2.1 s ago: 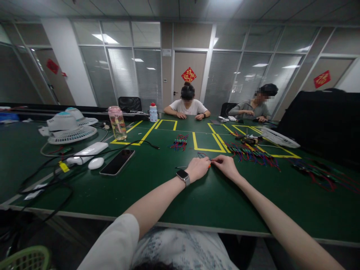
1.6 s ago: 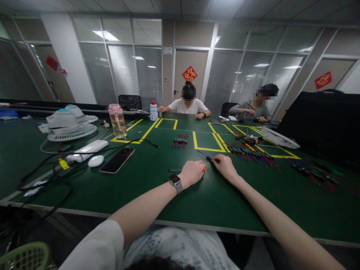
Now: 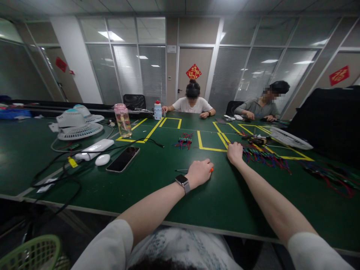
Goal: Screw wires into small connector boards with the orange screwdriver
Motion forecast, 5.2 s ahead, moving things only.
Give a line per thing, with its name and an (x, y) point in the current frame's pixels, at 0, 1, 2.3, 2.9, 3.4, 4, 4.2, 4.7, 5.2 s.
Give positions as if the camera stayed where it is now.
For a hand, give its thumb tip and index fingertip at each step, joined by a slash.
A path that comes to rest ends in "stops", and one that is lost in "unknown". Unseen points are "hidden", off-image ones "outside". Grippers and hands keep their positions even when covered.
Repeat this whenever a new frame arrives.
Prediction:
orange screwdriver: (211, 170) (212, 170) (212, 170) (212, 169) (213, 170) (212, 171) (213, 170) (213, 171) (200, 150)
connector board with red and blue wires: (191, 140) (191, 140) (191, 140) (191, 140) (191, 140) (192, 141) (195, 142) (200, 146) (208, 160)
left hand: (211, 170)/(210, 170) (211, 170)/(210, 170) (210, 171)/(211, 170) (211, 170)/(210, 170) (211, 171)/(211, 169) (210, 170)/(210, 170) (211, 171)/(211, 170) (213, 173)/(212, 171) (208, 146)/(206, 150)

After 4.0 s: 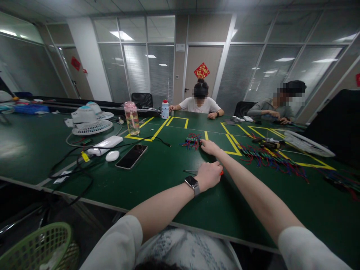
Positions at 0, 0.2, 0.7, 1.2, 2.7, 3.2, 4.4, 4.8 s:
orange screwdriver: (221, 173) (222, 173) (222, 173) (210, 151) (212, 155) (212, 156) (223, 157) (215, 157)
connector board with red and blue wires: (200, 142) (203, 142) (208, 147) (218, 163) (209, 185) (210, 185) (211, 185) (213, 186)
left hand: (219, 173)/(219, 173) (220, 173)/(219, 173) (222, 175)/(221, 174) (219, 148)/(217, 152) (215, 140)/(213, 153) (216, 140)/(214, 153) (233, 159)/(236, 154) (225, 155)/(228, 149)
right hand: (202, 146)/(199, 142) (206, 144)/(203, 144) (208, 148)/(208, 149) (218, 167)/(215, 164) (209, 187)/(206, 185) stops

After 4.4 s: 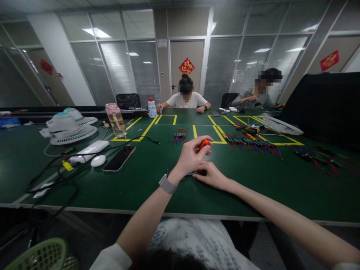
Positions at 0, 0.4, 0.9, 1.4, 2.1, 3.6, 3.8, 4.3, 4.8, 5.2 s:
orange screwdriver: (202, 146) (196, 147) (196, 143) (195, 144) (194, 153) (192, 152) (193, 153) (193, 152) stops
left hand: (210, 146)/(214, 141) (204, 144)/(206, 138) (201, 142)/(204, 137) (201, 142)/(205, 135) (197, 139)/(201, 137) (198, 140)/(200, 139) (195, 138)/(200, 137) (198, 140)/(200, 136) (195, 138)/(200, 134) (194, 139)/(201, 134)
right hand: (193, 175)/(190, 174) (194, 176)/(191, 176) (194, 176)/(191, 175) (195, 176)/(192, 175) (195, 176)/(194, 175) (196, 176)/(200, 178) (196, 177)/(195, 174) stops

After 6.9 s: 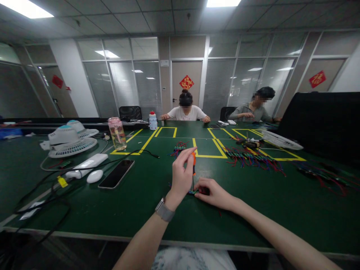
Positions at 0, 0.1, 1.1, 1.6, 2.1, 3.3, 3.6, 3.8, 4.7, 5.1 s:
orange screwdriver: (194, 165) (194, 165) (196, 157) (196, 156) (195, 164) (192, 163) (194, 158) (193, 163) stops
left hand: (192, 155)/(199, 149) (193, 155)/(198, 149) (195, 156)/(200, 150) (195, 156)/(199, 150) (193, 156)/(198, 150) (199, 159)/(201, 155) (194, 157)/(199, 151) (198, 158)/(201, 155) stops

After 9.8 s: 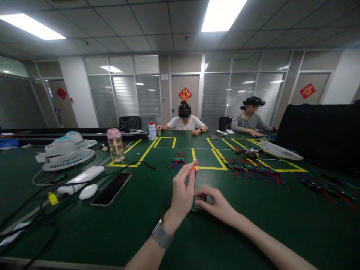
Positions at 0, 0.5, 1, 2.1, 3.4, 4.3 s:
orange screwdriver: (195, 175) (196, 178) (197, 185) (199, 184) (196, 186) (195, 183)
left hand: (193, 170)/(199, 162) (194, 171)/(201, 163) (166, 175)/(167, 168) (141, 189)/(133, 182) (164, 207)/(167, 192) (198, 176)/(202, 167)
right hand: (196, 202)/(193, 200) (190, 193)/(191, 188) (193, 191)/(192, 189) (195, 189)/(195, 191) (195, 192)/(189, 187) (195, 191)/(188, 192)

